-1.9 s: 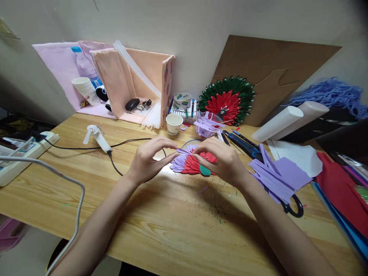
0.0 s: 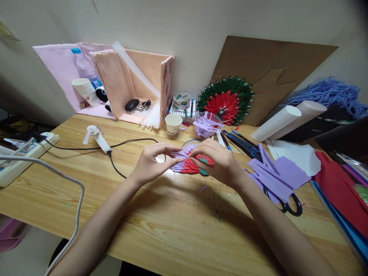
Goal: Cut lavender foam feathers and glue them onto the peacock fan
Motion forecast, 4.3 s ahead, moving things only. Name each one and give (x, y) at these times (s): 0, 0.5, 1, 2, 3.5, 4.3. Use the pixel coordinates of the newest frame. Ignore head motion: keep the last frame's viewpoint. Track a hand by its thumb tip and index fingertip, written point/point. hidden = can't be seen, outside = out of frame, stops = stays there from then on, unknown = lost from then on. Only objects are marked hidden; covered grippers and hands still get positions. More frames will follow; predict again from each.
small lavender foam feather: (184, 156) (182, 151) (177, 146) (107, 138) (80, 160) (81, 161)
white hot glue gun: (98, 138) (98, 138) (98, 138) (98, 138) (113, 158) (114, 159)
left hand: (181, 161)/(182, 151) (178, 152)/(177, 148) (172, 149)/(174, 145) (105, 147)/(96, 143) (76, 172)/(82, 162) (77, 172)/(85, 162)
right hand: (194, 158)/(190, 159) (194, 157)/(190, 155) (208, 138)/(210, 140) (187, 157)/(193, 159) (115, 167)/(115, 168) (116, 166)/(116, 165)

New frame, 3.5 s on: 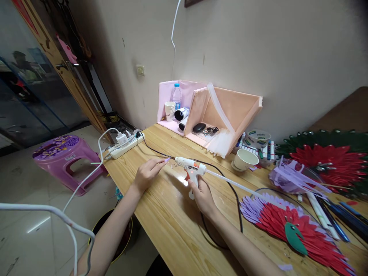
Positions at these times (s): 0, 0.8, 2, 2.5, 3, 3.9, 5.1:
small lavender foam feather: (167, 160) (167, 161) (167, 158) (239, 202) (259, 193) (254, 191) (249, 209)
white hot glue gun: (191, 170) (192, 171) (174, 149) stops
red and lavender peacock fan: (290, 225) (290, 225) (290, 225) (290, 225) (310, 231) (334, 262) (310, 266)
left hand: (161, 168)/(169, 163) (161, 168)/(169, 164) (165, 161)/(164, 158) (239, 198)/(234, 195) (266, 192)/(256, 191) (255, 189)/(248, 188) (253, 204)/(247, 205)
right hand: (189, 178)/(186, 178) (189, 178)/(186, 176) (172, 156)/(172, 154) (310, 210)/(301, 205) (343, 235)/(341, 240) (361, 259)/(360, 260) (265, 233)/(264, 232)

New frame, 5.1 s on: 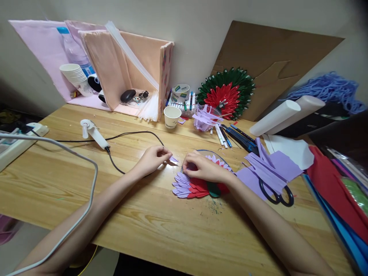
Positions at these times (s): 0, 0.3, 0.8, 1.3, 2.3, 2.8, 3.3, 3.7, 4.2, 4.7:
small lavender foam feather: (174, 160) (176, 163) (181, 168) (182, 169) stops
left hand: (174, 155)/(173, 158) (176, 158)/(176, 160) (180, 164)/(181, 166) (182, 166)/(182, 166) (185, 171)/(185, 168) (181, 166)/(183, 164) (182, 168)/(185, 165) (186, 173)/(185, 166) (187, 173)/(186, 166) (182, 166)/(184, 165)

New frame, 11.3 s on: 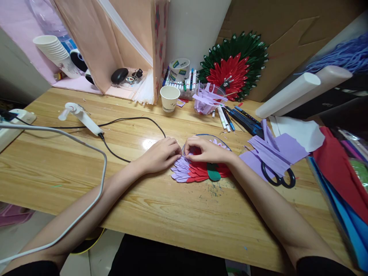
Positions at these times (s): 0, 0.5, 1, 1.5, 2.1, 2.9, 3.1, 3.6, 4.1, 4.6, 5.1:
red and lavender peacock fan: (203, 166) (203, 167) (203, 167) (203, 166) (209, 160) (213, 156) (215, 146) (202, 148) (197, 157) stops
left hand: (181, 156)/(180, 156) (181, 155)/(180, 156) (182, 155)/(180, 155) (180, 154)/(178, 154) (191, 183)/(190, 144) (187, 167)/(182, 134) (181, 143)/(180, 143) (192, 154)/(193, 147) (191, 154)/(192, 151) (192, 157)/(191, 154) (192, 157)/(192, 152)
right hand: (189, 158)/(188, 158) (188, 158)/(187, 157) (188, 158)/(187, 158) (189, 158)/(187, 157) (233, 145)/(230, 143) (246, 150)/(243, 146) (250, 147)/(248, 142) (237, 153)/(233, 149) (219, 152)/(219, 143) (201, 141)/(205, 143) (207, 136)/(209, 137)

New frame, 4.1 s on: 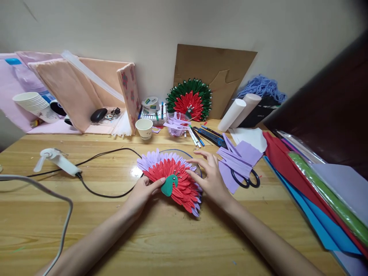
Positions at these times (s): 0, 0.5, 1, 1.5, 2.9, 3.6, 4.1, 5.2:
red and lavender peacock fan: (173, 179) (172, 179) (173, 179) (177, 185) (165, 159) stops
black-handled scissors: (244, 176) (244, 176) (244, 176) (244, 176) (244, 176) (246, 178) (268, 159) (241, 154)
lavender foam sheet with cut strips: (236, 159) (236, 159) (236, 159) (236, 159) (235, 157) (239, 157) (224, 139) (219, 148)
left hand: (166, 178)/(169, 174) (167, 181)/(169, 177) (167, 180)/(169, 175) (170, 185)/(172, 179) (221, 173)/(218, 171) (231, 157)/(236, 156) (226, 142)/(220, 140) (218, 155)/(220, 149)
right hand: (189, 170)/(188, 163) (174, 163)/(179, 164) (178, 158)/(180, 158) (165, 151)/(166, 151) (248, 165)/(249, 165) (250, 177)/(255, 172) (253, 164)/(250, 157) (230, 149)/(233, 155)

